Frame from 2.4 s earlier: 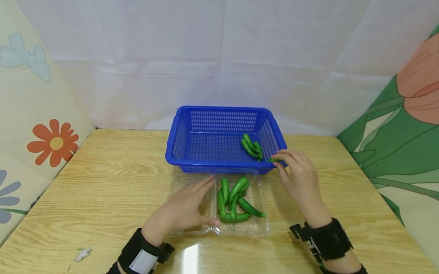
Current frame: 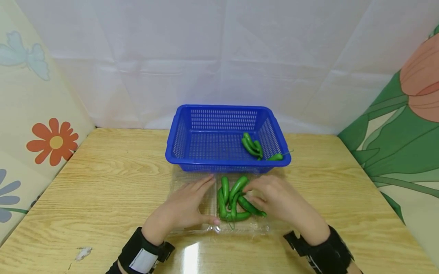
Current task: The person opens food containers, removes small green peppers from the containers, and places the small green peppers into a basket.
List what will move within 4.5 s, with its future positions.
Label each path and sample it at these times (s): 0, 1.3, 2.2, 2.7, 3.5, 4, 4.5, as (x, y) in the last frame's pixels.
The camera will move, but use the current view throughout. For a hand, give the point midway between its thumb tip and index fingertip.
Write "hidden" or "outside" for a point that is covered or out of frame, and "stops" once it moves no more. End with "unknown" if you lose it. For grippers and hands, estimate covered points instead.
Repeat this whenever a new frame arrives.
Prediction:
small green pepper: (250, 207) (250, 208) (247, 208) (246, 206) (246, 204) (249, 200) (250, 195)
right hand: (256, 197) (254, 213) (255, 212) (257, 204) (259, 203) (260, 201) (262, 196)

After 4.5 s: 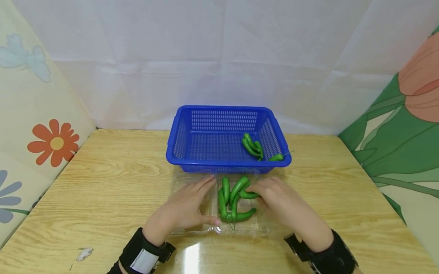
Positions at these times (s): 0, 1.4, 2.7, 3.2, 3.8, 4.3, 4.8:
small green pepper: (250, 196) (247, 182) (255, 170) (259, 166) (264, 162) (266, 161) (268, 159)
right hand: (262, 197) (259, 183) (269, 171) (273, 169) (279, 164) (281, 163) (282, 161)

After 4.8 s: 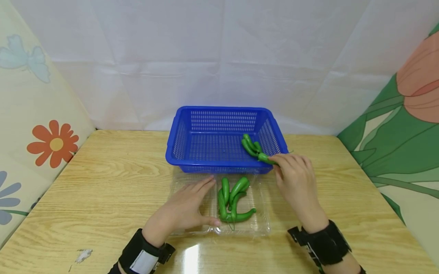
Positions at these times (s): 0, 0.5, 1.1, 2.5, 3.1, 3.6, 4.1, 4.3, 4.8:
small green pepper: (268, 160) (266, 157) (265, 156) (253, 154) stops
right hand: (282, 162) (283, 160) (284, 160) (280, 160) (274, 163) (266, 167) (263, 171) (262, 172) (256, 180)

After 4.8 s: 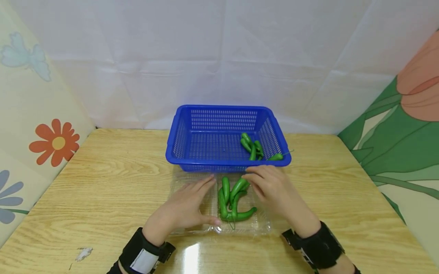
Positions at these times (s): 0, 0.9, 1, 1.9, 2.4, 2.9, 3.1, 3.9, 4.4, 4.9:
right hand: (256, 179) (254, 184) (254, 185) (252, 186) (253, 187) (253, 187) (254, 188) (255, 189) (256, 189) (257, 186)

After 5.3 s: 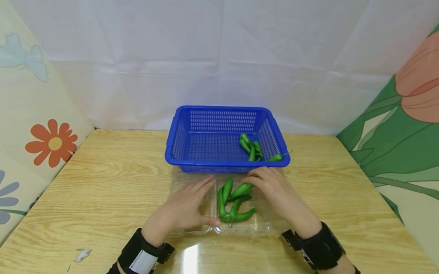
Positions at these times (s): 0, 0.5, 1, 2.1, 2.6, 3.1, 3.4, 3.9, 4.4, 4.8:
long green pepper: (241, 190) (242, 188) (242, 186) (245, 177) (252, 169) (261, 159) (265, 156) (269, 156) stops
right hand: (258, 185) (259, 184) (259, 183) (261, 175) (270, 169) (277, 163) (281, 159) stops

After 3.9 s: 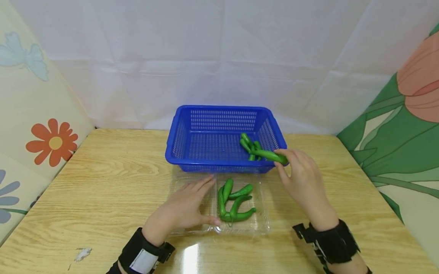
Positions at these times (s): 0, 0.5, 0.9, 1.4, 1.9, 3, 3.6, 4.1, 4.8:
right hand: (286, 157) (285, 159) (285, 159) (284, 159) (278, 162) (263, 172) (256, 181) (254, 185) (254, 188)

